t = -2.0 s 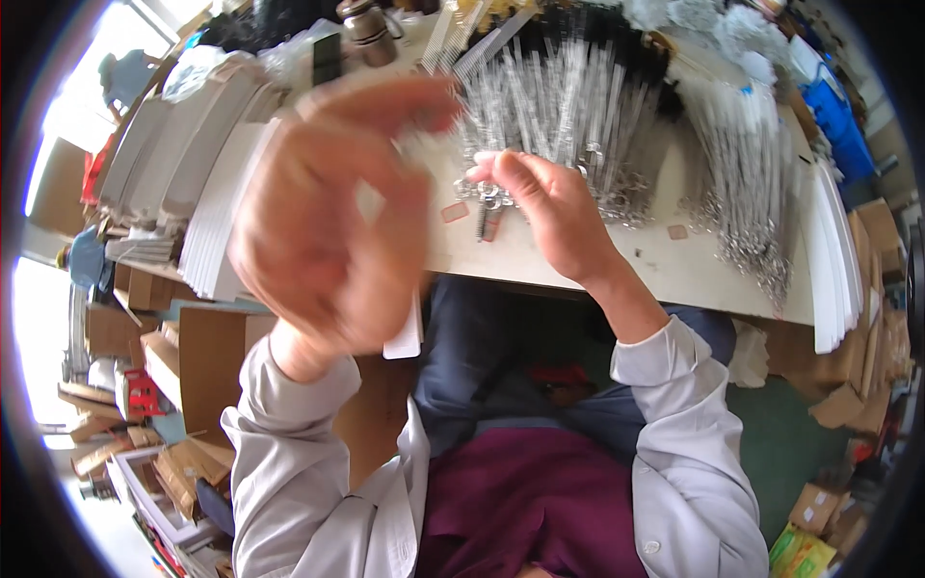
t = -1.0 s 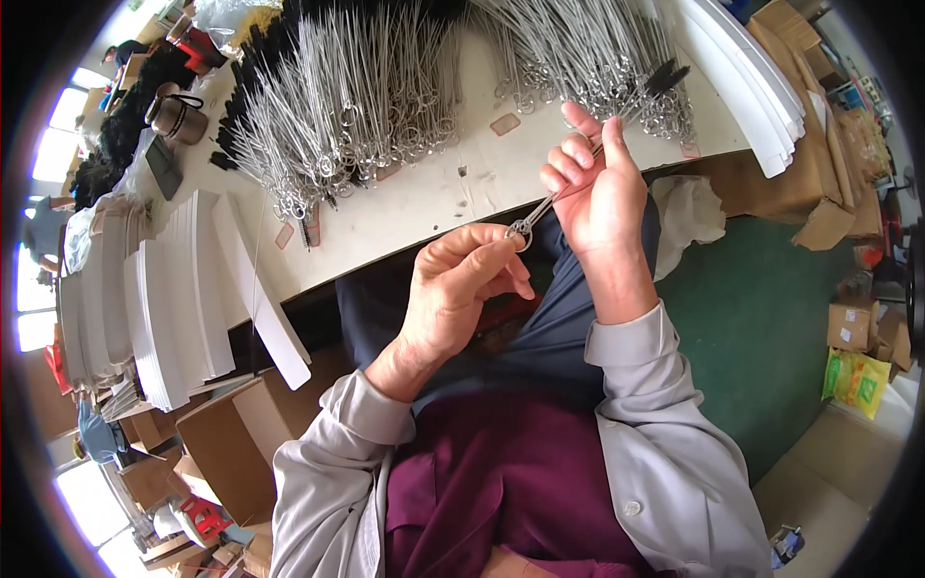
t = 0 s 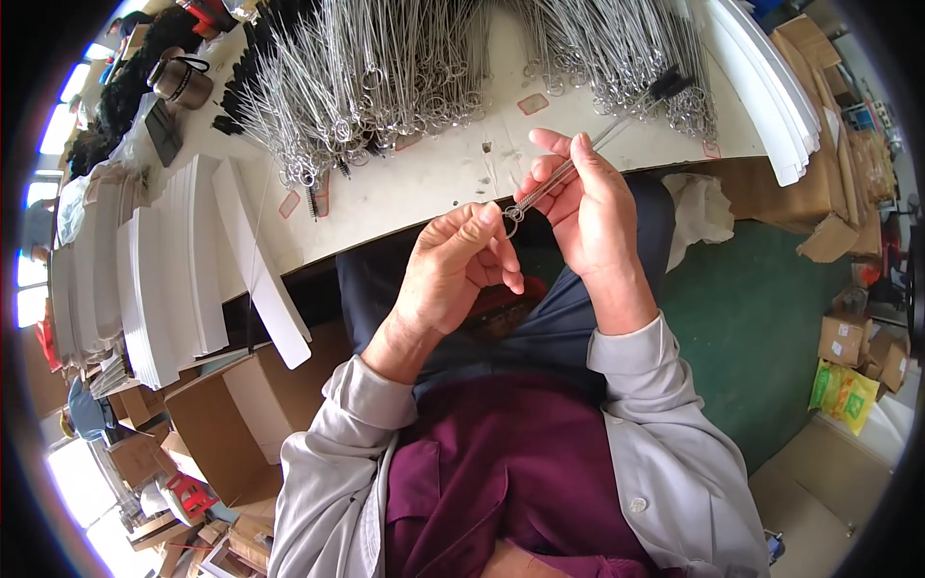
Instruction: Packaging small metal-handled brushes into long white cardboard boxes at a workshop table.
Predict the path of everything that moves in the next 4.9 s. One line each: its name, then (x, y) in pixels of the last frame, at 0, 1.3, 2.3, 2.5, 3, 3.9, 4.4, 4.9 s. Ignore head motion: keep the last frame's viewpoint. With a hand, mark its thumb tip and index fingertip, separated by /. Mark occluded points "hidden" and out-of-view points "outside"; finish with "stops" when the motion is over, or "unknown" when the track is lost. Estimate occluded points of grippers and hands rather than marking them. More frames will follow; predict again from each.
bunch of black-bristled wire brushes: (593, 147) (644, 87) (615, 51) (594, 44) (614, 47) (469, 211) (473, 219) (463, 232)
bunch of white-bristled wire brushes on a ring: hidden hidden (537, 14) outside (476, 5) (474, 259) (471, 267) (461, 262)
left hand: (483, 204)/(500, 240) (586, 99)/(572, 104) (540, 53)/(552, 57) (544, 47)/(556, 56) (439, 96)/(468, 117) (388, 241)/(400, 237) (380, 232)/(382, 264) (368, 228)/(373, 250)
right hand: (587, 133)/(534, 135) (638, 111)/(614, 112) (611, 58)/(583, 72) (586, 29)/(564, 43) (616, 25)/(590, 35) (508, 247)/(517, 269) (512, 255)/(518, 276) (516, 265)/(510, 276)

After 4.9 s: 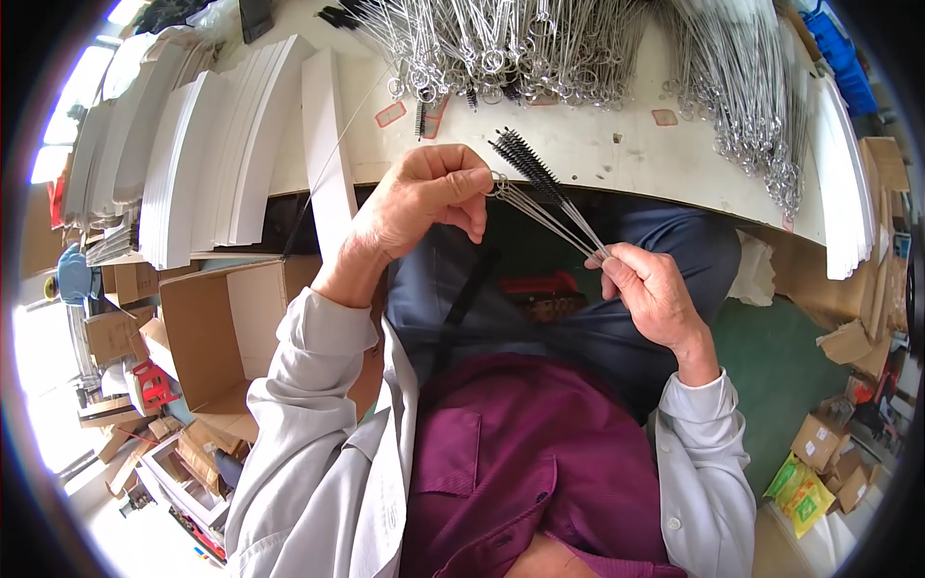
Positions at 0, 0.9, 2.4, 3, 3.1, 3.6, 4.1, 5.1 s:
bunch of black-bristled wire brushes: (567, 207) (555, 204) (558, 191) (524, 186) (518, 181) (533, 176) (538, 192) (500, 219)
bunch of white-bristled wire brushes on a ring: (564, 234) (551, 216) (559, 208) (526, 203) (518, 199) (538, 198) (537, 219) (509, 243)
long white cardboard box: (327, 159) (327, 159) (327, 159) (333, 163) (331, 165) (330, 129) (286, 89) (303, 129)
left hand: (487, 164)/(480, 190) (466, 159)/(468, 160) outside (362, 186)/(314, 181) (358, 187)/(317, 178) (329, 161)/(360, 165) (330, 91)/(348, 62) (354, 107)/(395, 91)
right hand: (608, 257)/(594, 265) (602, 251)/(590, 230) (595, 248)/(579, 242) (567, 239)/(556, 230) (564, 237)/(553, 225) (573, 243)/(567, 222) (577, 268)/(559, 232) (556, 273)/(536, 264)

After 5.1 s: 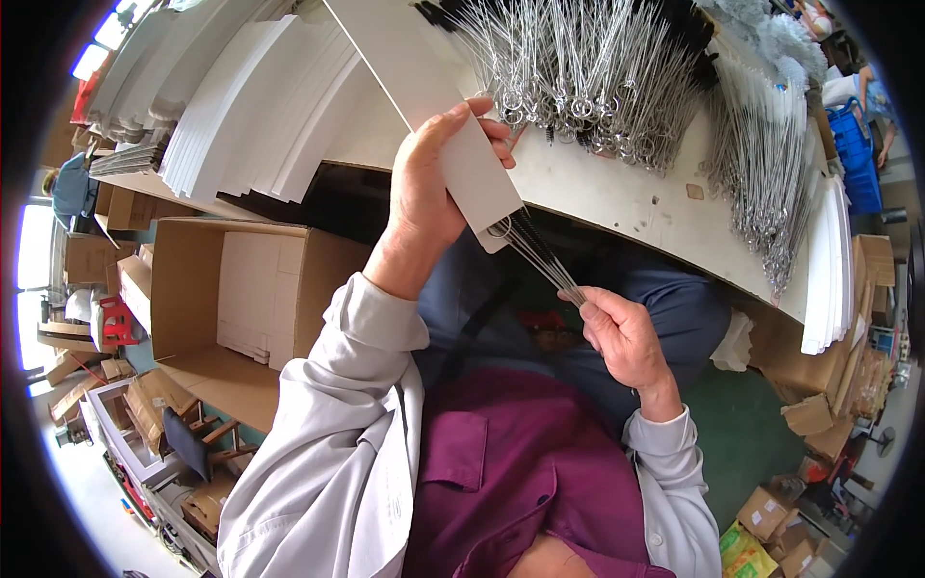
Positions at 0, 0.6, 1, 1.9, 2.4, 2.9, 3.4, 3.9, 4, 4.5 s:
long white cardboard box: (426, 108) (429, 134) (471, 150) (506, 291) (530, 295) (534, 298) (539, 302) stops
left hand: (458, 107)/(490, 106) (462, 146)/(485, 155) (505, 165)/(530, 174) (535, 305)/(543, 266) (541, 313)/(539, 270) (532, 321)/(528, 278) (535, 325)/(529, 285) (537, 324)/(528, 290) stops
right hand: (583, 307)/(564, 296) (549, 289)/(554, 268) (572, 265)/(578, 247) (619, 271)/(613, 264) (609, 272)/(610, 266) (604, 277)/(614, 275) (601, 286)/(611, 284) (577, 292)/(587, 287) (577, 289)/(587, 283) (571, 291)/(576, 284)

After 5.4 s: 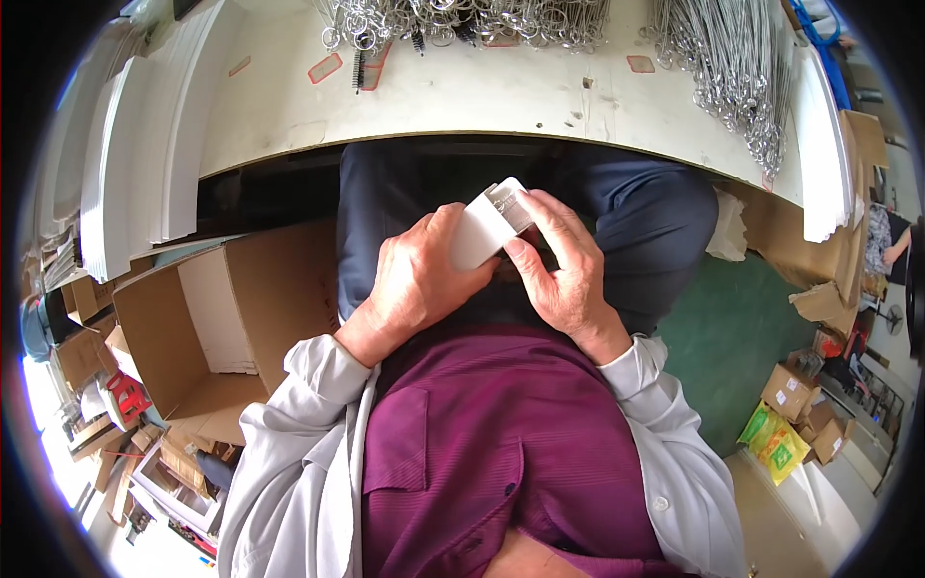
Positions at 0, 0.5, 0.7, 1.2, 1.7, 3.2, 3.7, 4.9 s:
long white cardboard box: (476, 234) (488, 243) (489, 241) (481, 247) (482, 244) (485, 230) (277, 199) hidden
left hand: (488, 260)/(463, 218) (508, 263)/(489, 197) (513, 266)/(498, 194) (497, 265)/(489, 207) (496, 253)/(478, 204) (494, 247)/(476, 204) (279, 210)/(264, 193) (279, 84)/(279, 75)
right hand: (511, 240)/(525, 195) (525, 238)/(504, 213) (532, 236)/(516, 201) (508, 236)/(503, 216) (491, 224)/(494, 222) (492, 228)/(486, 190) (537, 134)/(534, 118) (786, 183)/(797, 182)

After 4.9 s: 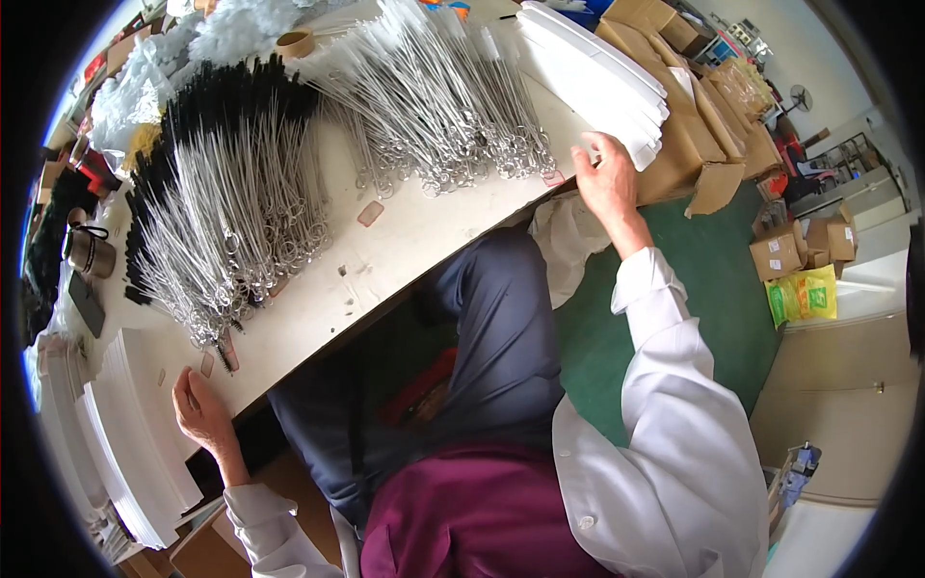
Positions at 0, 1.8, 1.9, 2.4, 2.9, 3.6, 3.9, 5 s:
long white cardboard box: (596, 79) (336, 243) (313, 314) (299, 372) (297, 395) (308, 404) (318, 406) (319, 366)
left hand: (192, 377)/(188, 370) (312, 411)/(294, 392) (376, 407)/(352, 361) (360, 363)/(340, 311) (355, 369)/(337, 324) (368, 388)/(350, 341) (378, 386)/(359, 340) (350, 387)/(315, 334)
right hand: (574, 149)/(584, 136) (492, 280)/(480, 221) (459, 327)/(428, 279) (416, 336)/(390, 295) (388, 343)/(390, 311) (399, 345)/(397, 350) (400, 375)/(368, 330) (413, 340)/(367, 295)

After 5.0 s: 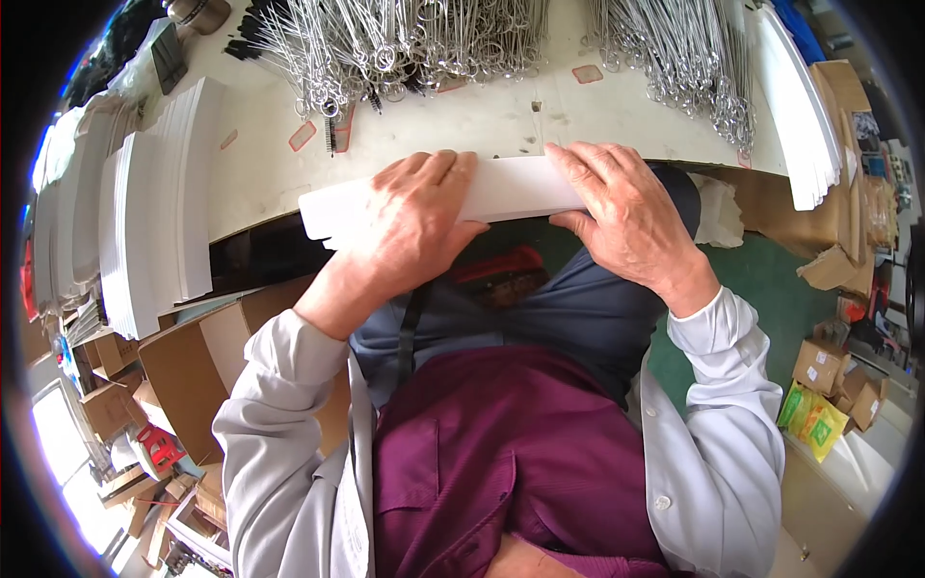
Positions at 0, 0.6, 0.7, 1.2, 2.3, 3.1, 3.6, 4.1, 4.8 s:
long white cardboard box: (460, 191) (478, 147) (484, 134) (491, 139) (500, 151) (467, 222) (483, 238) (485, 240) (490, 254)
left hand: (471, 231)/(469, 156) (477, 180)/(462, 121) (488, 161)/(468, 112) (497, 162)/(473, 108) (411, 187)/(415, 133) (472, 261)/(450, 214) (498, 267)/(481, 193) (504, 260)/(495, 194) (511, 278)/(496, 228)
right hand: (566, 219)/(557, 147) (583, 169)/(572, 115) (587, 152)/(572, 103) (585, 155)/(575, 109) (621, 166)/(630, 116) (552, 223)/(565, 180) (528, 225)/(525, 222) (511, 238)/(510, 239) (508, 248)/(510, 219)

